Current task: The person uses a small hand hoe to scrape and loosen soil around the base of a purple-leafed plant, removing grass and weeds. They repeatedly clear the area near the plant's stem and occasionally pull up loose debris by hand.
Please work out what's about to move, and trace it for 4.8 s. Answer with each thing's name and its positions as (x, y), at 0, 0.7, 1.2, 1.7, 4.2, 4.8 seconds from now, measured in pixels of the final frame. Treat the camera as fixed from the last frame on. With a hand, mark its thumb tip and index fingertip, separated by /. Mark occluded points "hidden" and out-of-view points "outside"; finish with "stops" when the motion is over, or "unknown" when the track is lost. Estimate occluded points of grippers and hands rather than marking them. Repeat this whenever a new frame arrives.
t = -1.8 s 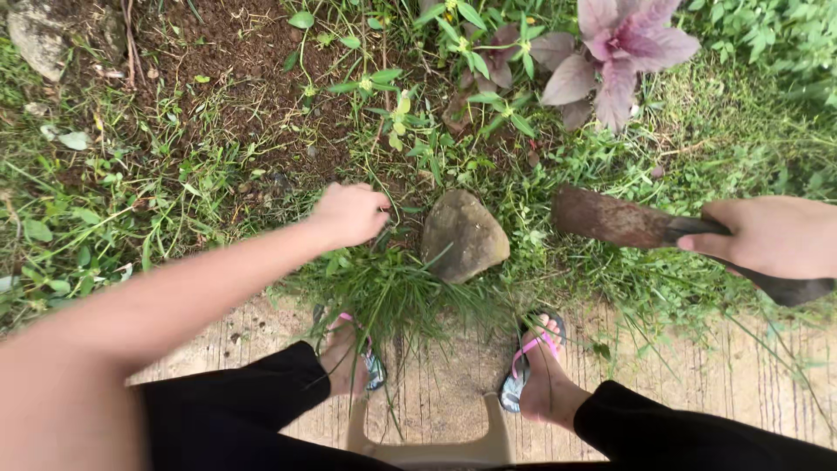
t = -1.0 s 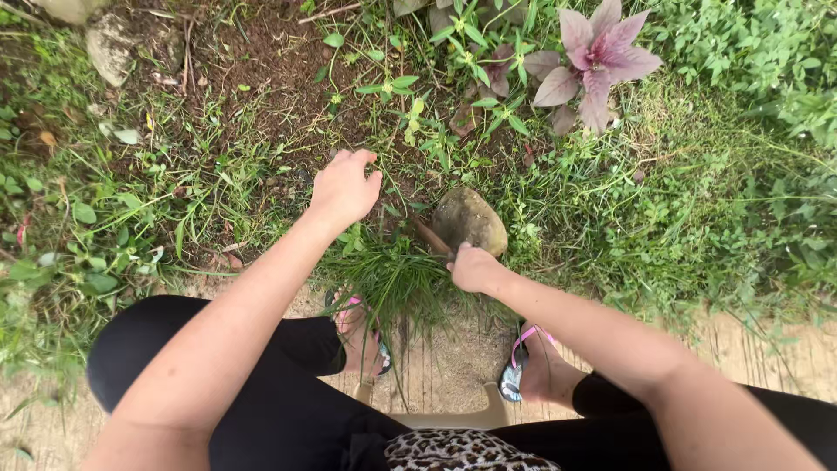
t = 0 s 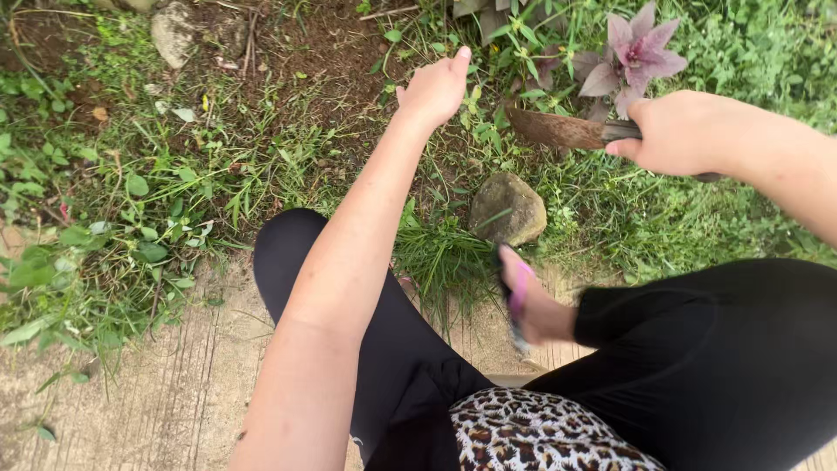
rusty blade with black handle: (595, 133) (549, 146) (566, 137) (555, 182) (482, 196) (416, 224)
left hand: (463, 49)/(456, 77) (461, 69)/(456, 91) (461, 60)/(456, 74) (459, 21)/(463, 45) unknown
right hand: (611, 149)/(646, 136) (557, 154)/(592, 152) (580, 152)/(624, 148) (565, 189)/(601, 189) (485, 196)/(522, 202) (428, 221)/(434, 222)

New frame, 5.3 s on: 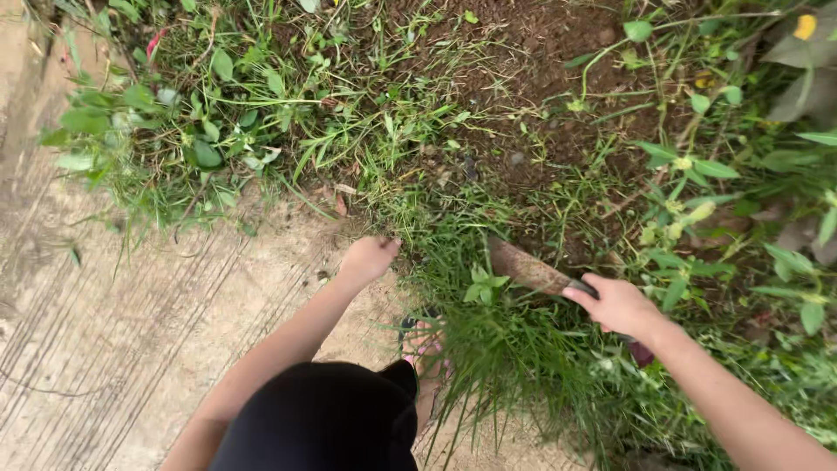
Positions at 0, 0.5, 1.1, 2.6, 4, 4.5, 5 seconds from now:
rusty blade with black handle: (549, 279) (495, 270) (500, 291) (465, 201) (510, 260) (470, 230) (554, 226)
left hand: (398, 242)/(389, 256) (385, 223)/(373, 235) (353, 186)/(350, 203) (322, 187)/(284, 167) (326, 170)/(286, 146) (332, 160)/(293, 130) (307, 154)/(269, 128)
right hand: (567, 295)/(581, 291) (525, 293)/(529, 302) (521, 294)/(518, 304) (481, 232)/(504, 242) (526, 278)/(529, 293) (473, 230)/(478, 249) (543, 229)/(554, 243)

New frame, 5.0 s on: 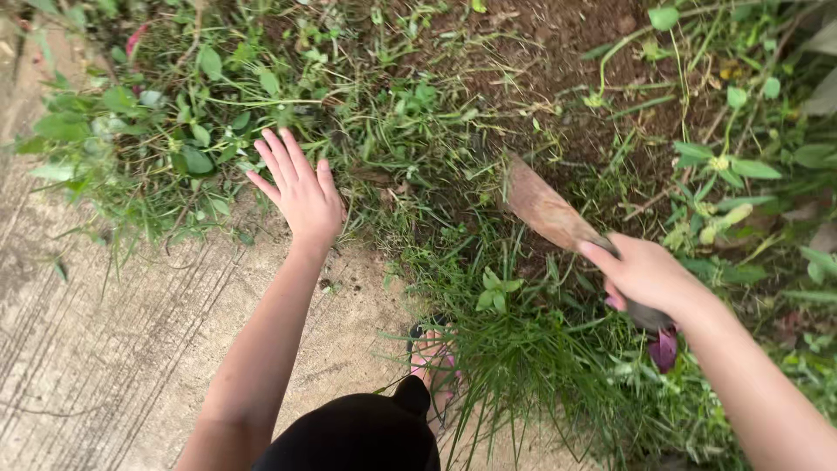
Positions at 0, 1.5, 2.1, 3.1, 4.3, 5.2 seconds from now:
rusty blade with black handle: (575, 235) (610, 219) (662, 283) (603, 279) (646, 297) (656, 328)
left hand: (319, 156)/(279, 128) (573, 80)/(562, 8) (547, 100)/(533, 39) (580, 145)/(581, 85) (580, 124)/(577, 62) (587, 159)/(593, 98)
right hand: (564, 239)/(574, 252) (616, 240)/(610, 264) (653, 294)/(645, 310) (611, 321)/(627, 328) (651, 316)/(644, 333) (667, 355)/(665, 373)

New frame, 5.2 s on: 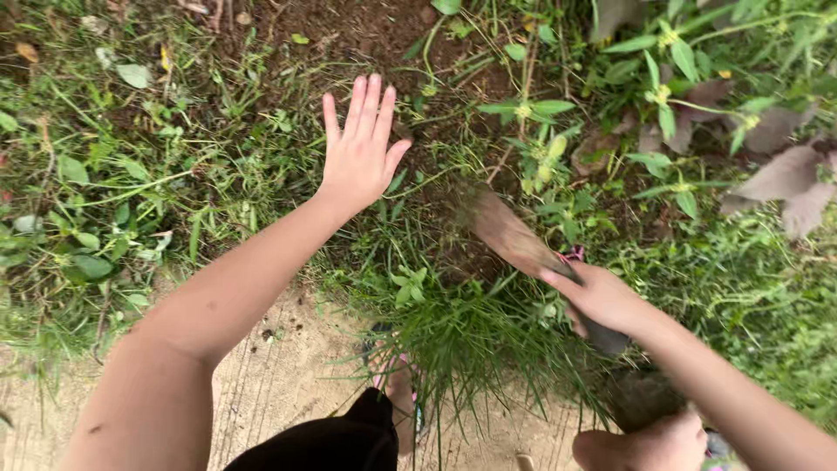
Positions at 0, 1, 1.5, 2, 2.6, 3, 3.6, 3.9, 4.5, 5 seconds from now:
rusty blade with black handle: (534, 256) (539, 241) (494, 217) (486, 240) (499, 226) (532, 259) (532, 247) (453, 208) (508, 227) (527, 209)
left hand: (405, 141)/(384, 89) (384, 162)/(364, 108) (414, 127)/(394, 75) (394, 148)/(374, 98) (386, 143)/(366, 93) (387, 150)/(365, 100) (387, 136)/(366, 85) (383, 129)/(359, 80) (387, 129)/(364, 80) (375, 135)/(351, 87)
right hand: (546, 276)/(558, 291) (544, 251)/(557, 270) (503, 231)/(502, 241) (490, 234)/(489, 265) (499, 232)/(502, 260) (544, 288)/(546, 286) (549, 267)/(544, 274) (465, 216)/(454, 253) (518, 232)/(514, 246) (526, 227)/(538, 232)

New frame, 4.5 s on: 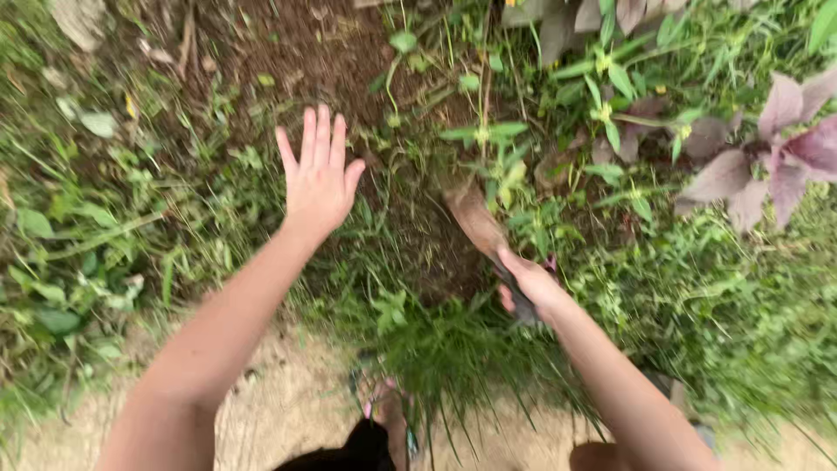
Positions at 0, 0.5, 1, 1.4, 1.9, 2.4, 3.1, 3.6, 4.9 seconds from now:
rusty blade with black handle: (488, 242) (503, 224) (481, 237) (408, 263) (386, 244) (376, 198) (482, 270) (537, 276) (514, 260)
left hand: (361, 156)/(335, 111) (350, 163)/(323, 119) (316, 166)/(283, 123) (313, 158)/(280, 115) (295, 165)/(261, 123) (290, 164)/(254, 121) (346, 172)/(310, 95) (486, 209)/(456, 119) (501, 181)/(472, 114)
right hand: (497, 247)/(495, 260) (503, 242)/(516, 245) (486, 258)/(493, 265) (432, 285)/(456, 284) (410, 284)/(423, 275) (405, 245)/(420, 214) (486, 295)/(498, 279) (545, 295)/(558, 292) (509, 292)/(509, 288)

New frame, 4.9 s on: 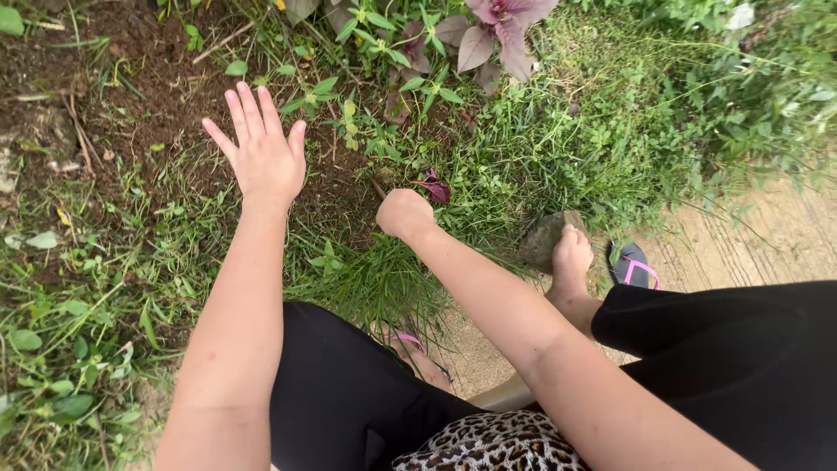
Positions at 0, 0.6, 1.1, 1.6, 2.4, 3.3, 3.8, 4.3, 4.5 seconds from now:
rusty blade with black handle: (382, 191) (374, 193) (380, 196) (373, 190) (397, 207) (431, 188) (492, 181) (437, 202) (498, 186)
small purple leaf sprig: (435, 188) (435, 188) (435, 188) (435, 188) (435, 188) (435, 188) (419, 194) (327, 194) (330, 189)
left hand: (299, 121)/(257, 88) (286, 84)/(239, 55) (265, 85)/(221, 65) (273, 93)/(226, 69) (293, 130)/(247, 93) (300, 164)/(258, 132) (311, 167)/(273, 133) stops
right hand: (390, 216)/(394, 216) (384, 211)/(389, 213) (394, 210)/(369, 177) (383, 219)/(388, 219) (422, 227)/(429, 226) (440, 196)/(461, 201) (498, 187)/(513, 185) (464, 215)/(486, 204) (508, 197)/(533, 192)

